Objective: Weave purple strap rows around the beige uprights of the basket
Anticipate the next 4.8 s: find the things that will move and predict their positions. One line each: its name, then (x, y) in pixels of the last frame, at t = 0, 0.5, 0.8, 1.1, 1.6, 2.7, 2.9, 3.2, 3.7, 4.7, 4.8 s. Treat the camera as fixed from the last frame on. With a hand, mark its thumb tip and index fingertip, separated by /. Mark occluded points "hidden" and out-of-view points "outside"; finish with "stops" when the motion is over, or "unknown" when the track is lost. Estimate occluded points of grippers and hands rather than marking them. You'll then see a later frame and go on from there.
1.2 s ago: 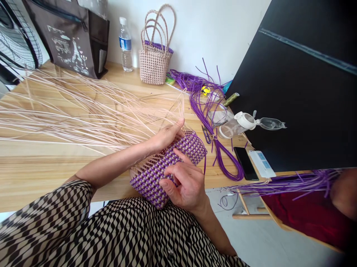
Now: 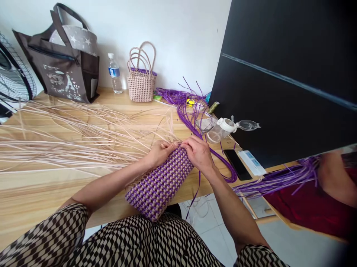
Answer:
purple weaving strap: (197, 189) (197, 189) (197, 189) (197, 189) (203, 186) (180, 177) (180, 177) (182, 177) (180, 175) (176, 182) (176, 182)
long beige upright strand: hidden hidden hidden hidden hidden hidden hidden hidden (181, 134) (186, 153) (184, 154)
left hand: (181, 143)/(170, 156) (165, 130)/(160, 139) (175, 148)/(173, 150) (178, 148)/(165, 158) (179, 147)/(177, 150) (179, 141)/(174, 148) (179, 142)/(173, 148) (176, 143)/(175, 147) (177, 147)/(178, 149) (178, 146)/(175, 152) (178, 145)/(174, 153)
right hand: (182, 144)/(181, 148) (183, 144)/(180, 147) (182, 146)/(179, 148) (180, 147)/(178, 149) (191, 150)/(192, 154) (175, 133)/(170, 134) (175, 134)/(169, 134) (178, 131)/(170, 131) (172, 131)/(176, 136) (178, 154)/(182, 156) (174, 156)/(177, 160)

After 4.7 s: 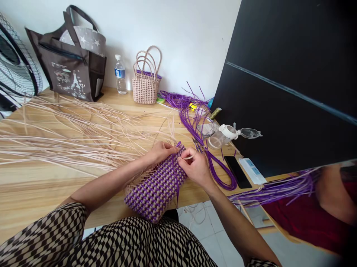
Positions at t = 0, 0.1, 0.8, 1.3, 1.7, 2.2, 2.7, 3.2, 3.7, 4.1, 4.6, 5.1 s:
purple weaving strap: (178, 187) (178, 187) (178, 185) (179, 185) (194, 138) (202, 181) (206, 183) (208, 184) (209, 186) (209, 189) (207, 189) (204, 187)
long beige upright strand: (188, 157) (186, 158) (240, 192) (222, 179) (208, 168) (191, 155) (187, 147) (187, 148) (188, 147) (181, 144) (184, 120) (210, 77)
left hand: (180, 150)/(177, 156) (181, 149)/(176, 157) (176, 147)/(176, 152) (177, 146)/(172, 153) (179, 146)/(175, 156) (180, 148)/(174, 156) (182, 150)/(176, 159) (182, 150)/(176, 160) (182, 151)/(177, 161) (183, 153)/(176, 161) (182, 155)/(173, 163) (182, 156)/(174, 164)
right hand: (180, 158)/(184, 160) (176, 160)/(179, 164) (305, 234)/(298, 232) (177, 200)/(176, 197) (217, 131)/(212, 135) (194, 156)/(195, 160) (184, 148)/(184, 148) (184, 149)/(184, 149) (183, 148)/(184, 149) (182, 146)/(180, 141) (190, 101)/(185, 102) outside

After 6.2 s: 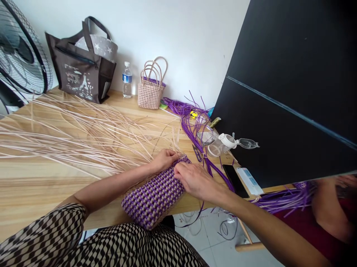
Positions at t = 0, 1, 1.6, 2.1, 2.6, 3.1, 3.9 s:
purple and beige woven basket in progress: (155, 194) (163, 192) (162, 192) (163, 192) (164, 194) (160, 189) (160, 188)
purple weaving strap: (200, 211) (214, 194) (208, 189) stops
long beige upright strand: (177, 162) (163, 142) (184, 155) (181, 146) (164, 141) hidden hidden
left hand: (184, 155)/(175, 163) (185, 159)/(178, 164) (183, 155)/(177, 164) (184, 155)/(174, 167) (188, 160)/(183, 166) (180, 150)/(174, 161) (169, 137)/(166, 142)
right hand: (176, 174)/(178, 177) (166, 140)/(166, 144) (189, 153)/(188, 158) (187, 145)/(184, 150) (166, 146)/(167, 149) (183, 150)/(183, 154) (187, 153)/(184, 155)

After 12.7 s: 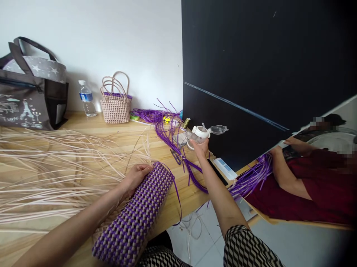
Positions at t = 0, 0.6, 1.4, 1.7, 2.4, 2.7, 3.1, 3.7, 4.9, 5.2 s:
purple weaving strap: (178, 197) (178, 197) (178, 197) (178, 197) (178, 197) (178, 197) (178, 197) (178, 197) (167, 194) (168, 197)
clear bottle with white flip lid: (198, 136) (199, 140) (198, 137) (197, 138) (207, 143) (204, 142) stops
right hand: (191, 140)/(204, 136) (199, 138)/(212, 134) (197, 131)/(209, 121) (193, 136)/(201, 128) (204, 143)/(208, 130) (203, 142)/(210, 128) (203, 140)/(209, 129) (176, 150)/(173, 146) (149, 161)/(150, 159) (150, 160)/(149, 160)

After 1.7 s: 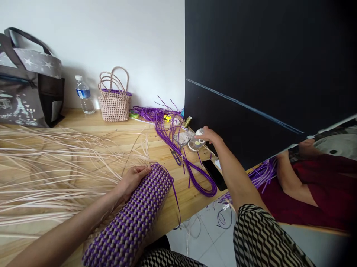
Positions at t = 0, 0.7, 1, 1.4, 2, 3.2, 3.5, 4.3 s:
purple and beige woven basket in progress: (129, 217) (129, 222) (129, 223) (129, 222) (131, 224) (131, 228) (131, 228) (132, 225)
purple weaving strap: (177, 201) (177, 201) (177, 201) (177, 201) (177, 201) (165, 200) (166, 203) (158, 206)
long beige upright strand: hidden hidden hidden hidden hidden (147, 164) (146, 164) (159, 161)
clear bottle with white flip lid: (198, 139) (208, 145) (206, 144) (204, 142) stops
right hand: (194, 138)/(203, 129) (205, 145)/(211, 131) (204, 143)/(212, 129) (204, 141)/(211, 130) (176, 152)/(173, 148) (146, 165)/(147, 163) (147, 163)/(146, 163) (154, 160)/(158, 161)

